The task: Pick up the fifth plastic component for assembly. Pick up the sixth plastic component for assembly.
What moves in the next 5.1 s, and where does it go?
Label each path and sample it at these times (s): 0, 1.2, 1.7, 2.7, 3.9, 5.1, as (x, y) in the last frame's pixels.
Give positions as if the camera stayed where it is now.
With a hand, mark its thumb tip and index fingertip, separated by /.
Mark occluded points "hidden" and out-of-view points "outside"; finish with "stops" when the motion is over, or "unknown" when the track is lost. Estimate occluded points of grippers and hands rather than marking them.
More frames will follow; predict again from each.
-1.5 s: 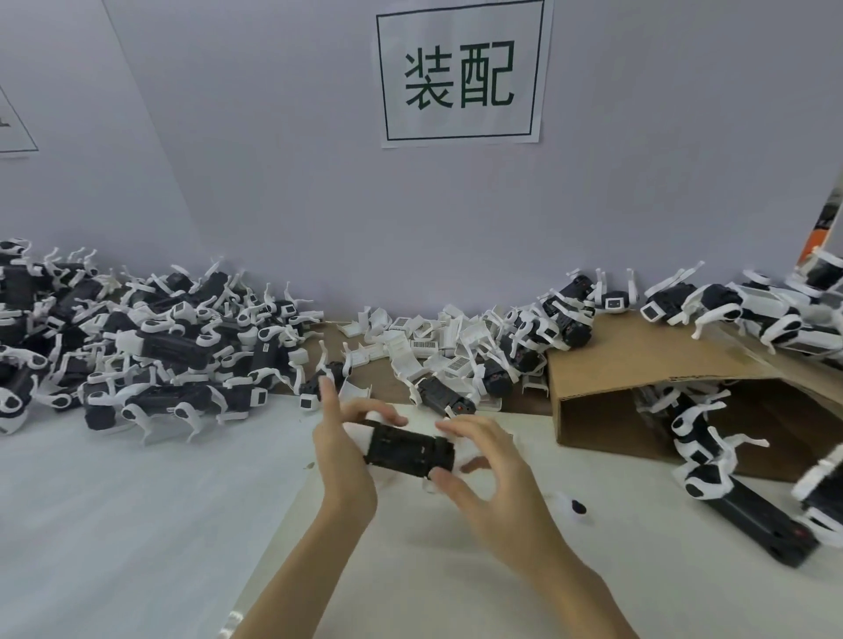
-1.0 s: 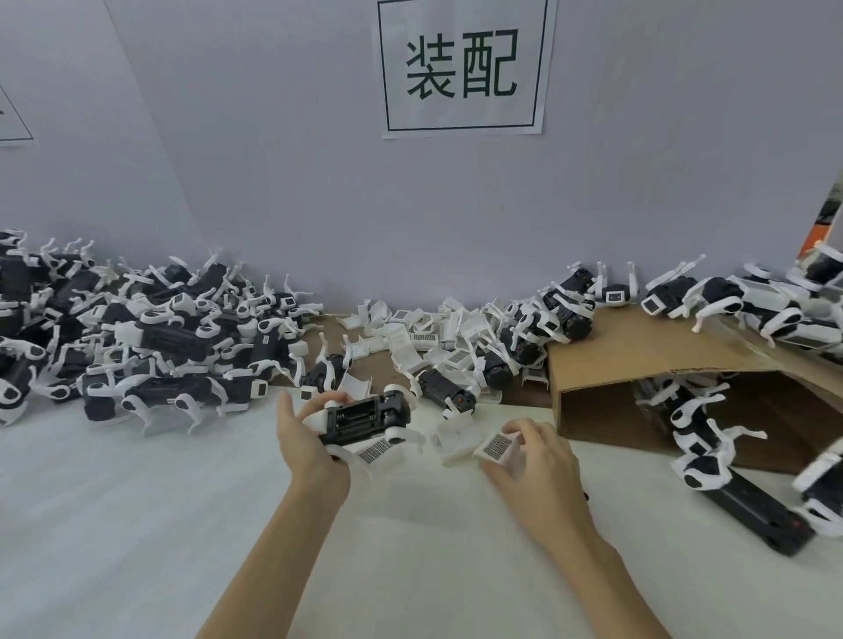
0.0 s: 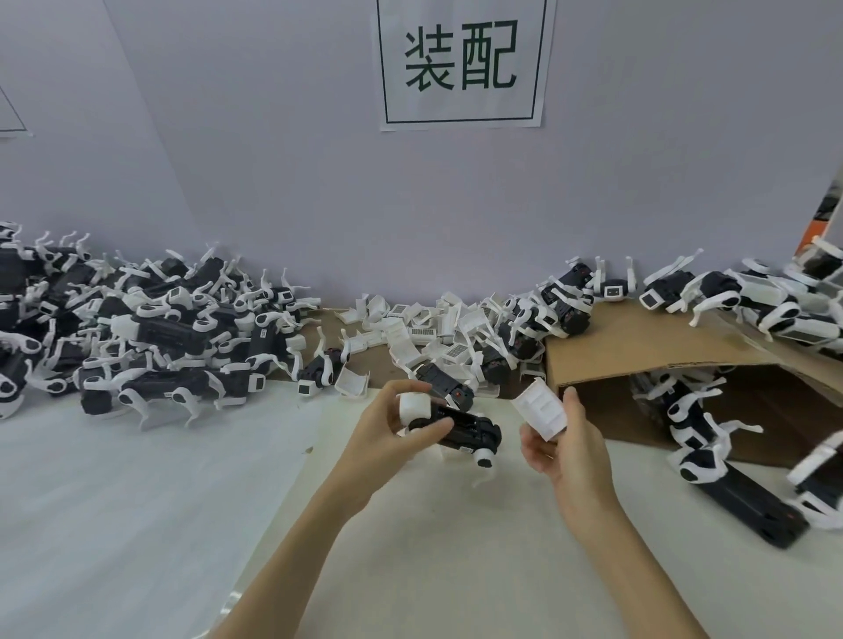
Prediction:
black and white robot dog: (454, 428) (445, 425) (448, 427) (451, 436) (426, 407) hidden
white vented plastic cover: (540, 410) (456, 420) (458, 423) (460, 443) (434, 406) hidden
left hand: (448, 418)/(434, 391) (435, 381)/(431, 418) (438, 386)/(436, 411) (460, 414)/(439, 421) (434, 402)/(415, 374) (403, 407)/(405, 415)
right hand: (562, 388)/(524, 408) (441, 452)/(455, 394) (444, 446)/(453, 392) (467, 425)/(458, 434) (449, 446)/(454, 404) (540, 392)/(518, 384)

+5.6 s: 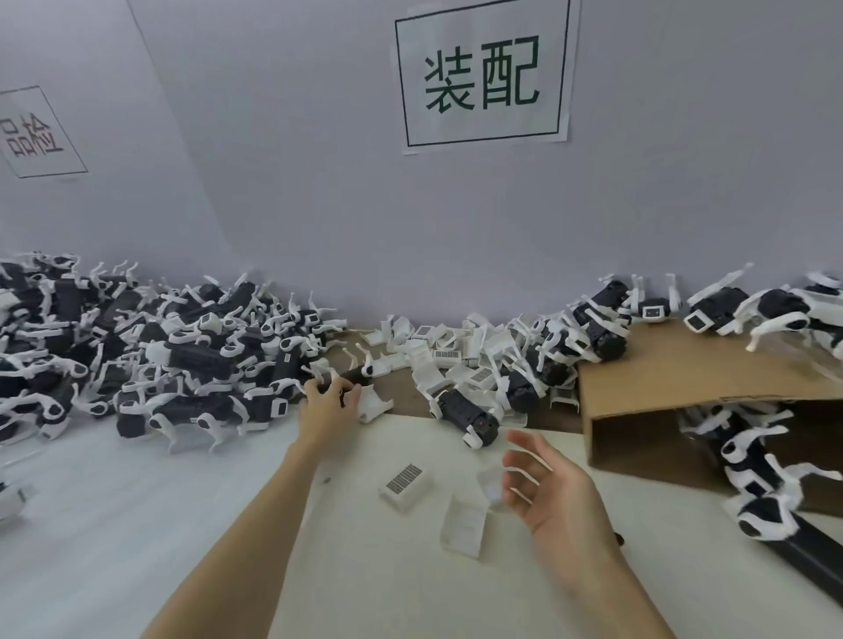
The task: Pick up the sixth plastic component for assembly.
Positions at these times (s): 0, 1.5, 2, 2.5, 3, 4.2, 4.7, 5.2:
black and white robot dog: (342, 383) (506, 456) (497, 471) (468, 463) (471, 453) (479, 446) (498, 464) (483, 468)
left hand: (357, 390)/(352, 389) (481, 433)/(487, 446) (475, 422)/(464, 463) (428, 413)/(463, 438) (388, 397)/(440, 416) (460, 456)/(460, 397) (519, 496)/(500, 411) (429, 412)/(466, 421)
right hand: (527, 434)/(501, 436) (549, 430)/(527, 430) (537, 434)/(520, 459) (494, 480)/(506, 424) (497, 471)/(469, 474) (500, 495)/(506, 426) (504, 486)/(506, 429) (480, 492)/(497, 444)

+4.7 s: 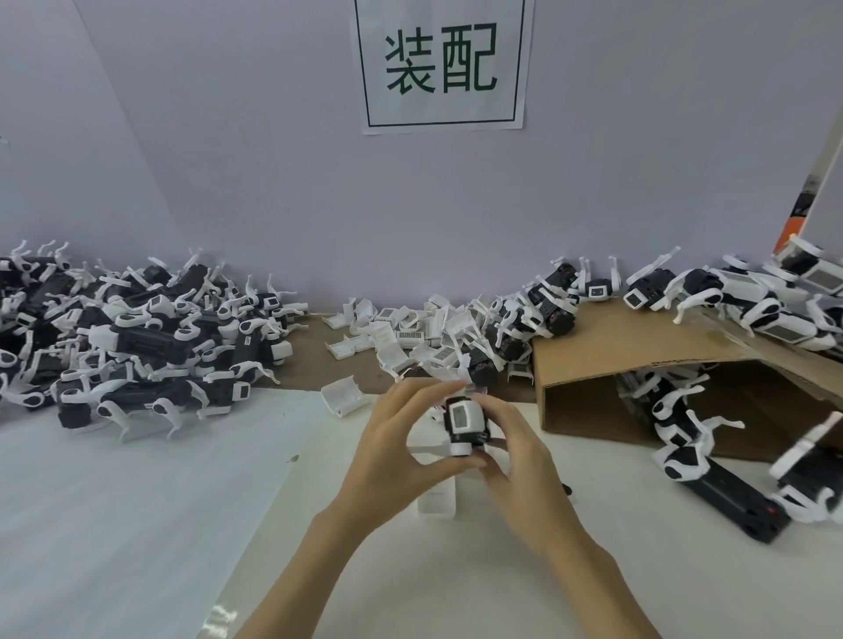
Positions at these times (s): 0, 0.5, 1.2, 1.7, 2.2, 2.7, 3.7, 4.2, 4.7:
black and white robot dog: (464, 424) (451, 428) (434, 443) (373, 409) (389, 424) (432, 453) (433, 453) (461, 431) (469, 438)
white vented plastic cover: (437, 498) (437, 498) (437, 498) (446, 488) (489, 418) (528, 423) (434, 444) (468, 417) (475, 425)
left hand: (482, 454)/(464, 380) (399, 382)/(433, 390) (397, 386)/(417, 411) (312, 396)/(347, 414) (336, 379)/(374, 414) (387, 392)/(413, 428) (392, 384)/(421, 386) (456, 413)/(448, 391) (449, 418)/(466, 404)
right hand: (468, 450)/(469, 397) (446, 456)/(461, 410) (440, 445)/(462, 406) (418, 503)/(422, 482) (469, 436)/(489, 396) (485, 420)/(494, 416) (425, 476)/(425, 411) (461, 453)/(468, 402) (458, 458)/(467, 412)

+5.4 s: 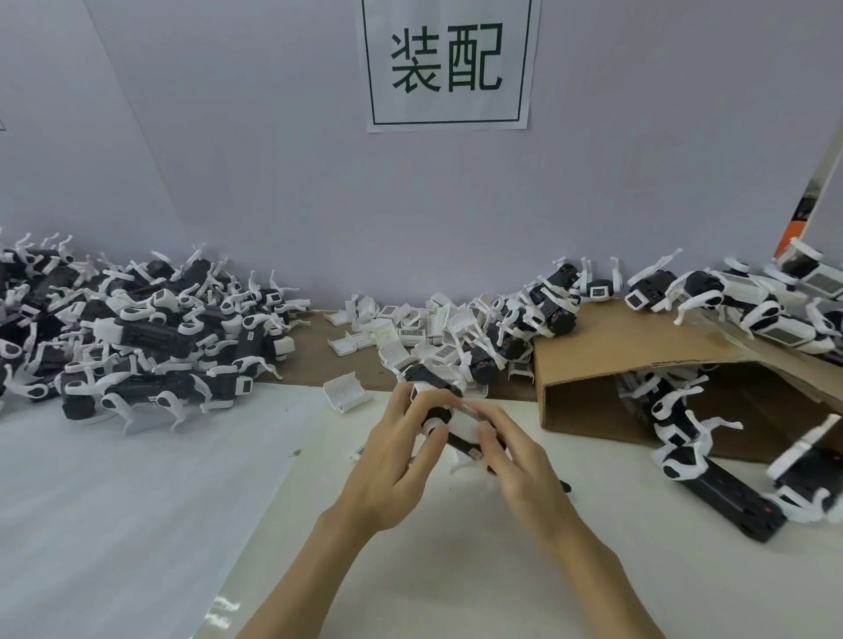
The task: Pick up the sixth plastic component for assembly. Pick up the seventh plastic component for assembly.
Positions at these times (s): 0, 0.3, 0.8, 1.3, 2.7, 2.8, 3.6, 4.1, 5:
black and white robot dog: (458, 432) (471, 432) (454, 431) (456, 430) (461, 415) (463, 417) (446, 409) outside hidden
white vented plastic cover: (464, 424) (478, 437) (454, 446) (461, 442) (477, 423) (479, 424) (451, 406) hidden hidden
black and white robot dog: (253, 348) (253, 348) (253, 348) (253, 348) (253, 348) (253, 348) (253, 348) (253, 348) (307, 355)
left hand: (440, 417)/(456, 398) (450, 418)/(445, 373) (451, 418)/(446, 397) (461, 421)/(449, 400) (475, 423)/(442, 412) (469, 422)/(455, 405) (421, 386)/(437, 406) (364, 378)/(383, 392) (287, 370)/(288, 359)
right hand: (472, 423)/(455, 411) (476, 430)/(479, 421) (458, 444)/(457, 417) (459, 441)/(458, 420) (461, 440)/(466, 394) (464, 441)/(466, 392) (465, 433)/(462, 416) (595, 346)/(549, 355) (514, 392)/(484, 396)

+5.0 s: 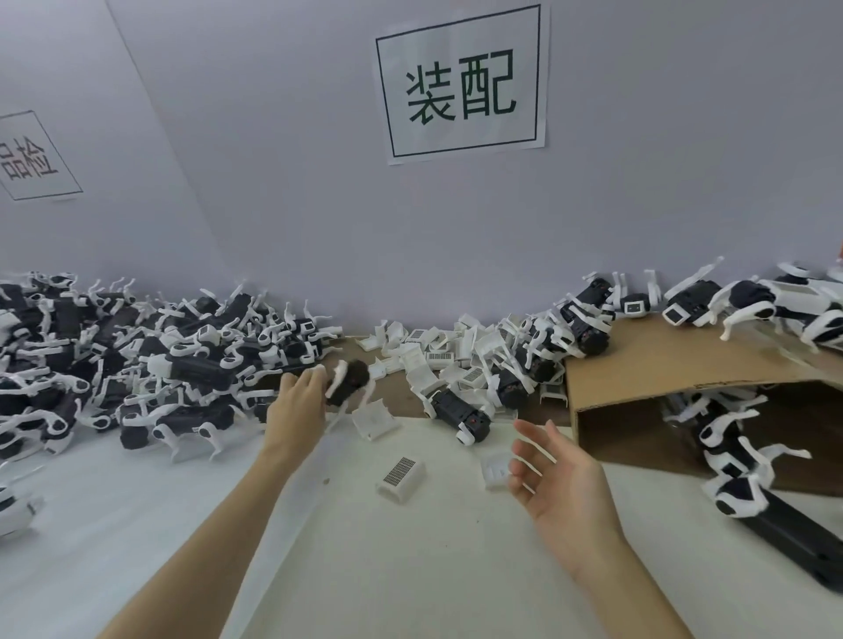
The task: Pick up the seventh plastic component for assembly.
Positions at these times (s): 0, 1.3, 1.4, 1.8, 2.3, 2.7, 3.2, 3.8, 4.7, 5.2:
black and white robot dog: (336, 383) (502, 460) (501, 454) (485, 460) (489, 451) (475, 458) (480, 459) (463, 447) (458, 438) (357, 437)
left hand: (317, 398)/(318, 388) (486, 442)/(475, 404) (481, 442)/(472, 396) (500, 458)/(493, 424) (450, 424)/(483, 414) (404, 397)/(467, 431) (451, 414)/(449, 389) (383, 389)/(457, 414) (429, 416)/(449, 394) (281, 399)/(339, 417)
right hand: (539, 420)/(508, 424) (535, 430)/(504, 443) (536, 431)/(509, 435) (516, 451)/(491, 435) (522, 436)/(503, 430) (477, 481)/(505, 422) (513, 435)/(495, 433) (492, 481)/(499, 415) (482, 475)/(488, 427) (416, 519)/(406, 467)

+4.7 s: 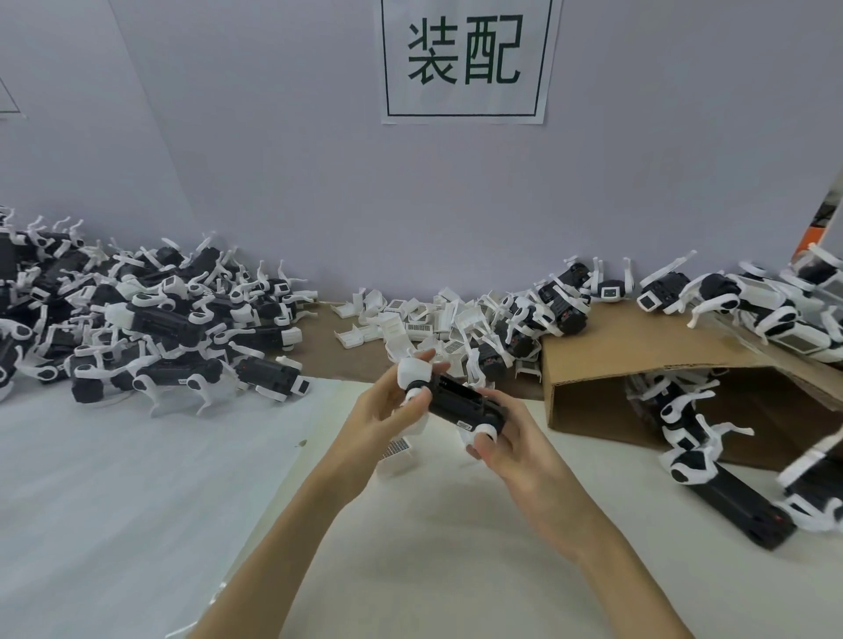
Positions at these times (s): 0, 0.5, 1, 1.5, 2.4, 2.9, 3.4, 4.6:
black and white robot dog: (454, 401) (344, 398) (356, 403) (387, 420) (433, 435) (438, 436) (449, 432) (444, 428)
white vented plastic cover: (394, 455) (394, 455) (410, 462) (483, 427) (458, 436) (451, 438) (462, 432) (454, 424)
left hand: (422, 380)/(438, 361) (264, 356)/(326, 377) (287, 360)/(335, 383) (325, 366)/(371, 393) (394, 369)/(434, 410) (426, 370)/(439, 392) (458, 396)/(451, 416) (430, 380)/(434, 411)
right hand: (470, 439)/(474, 395) (399, 480)/(390, 430) (407, 476)/(411, 442) (503, 408)/(488, 407) (435, 444)/(453, 422) (455, 483)/(456, 432) (459, 465)/(468, 426) (463, 455)/(461, 402)

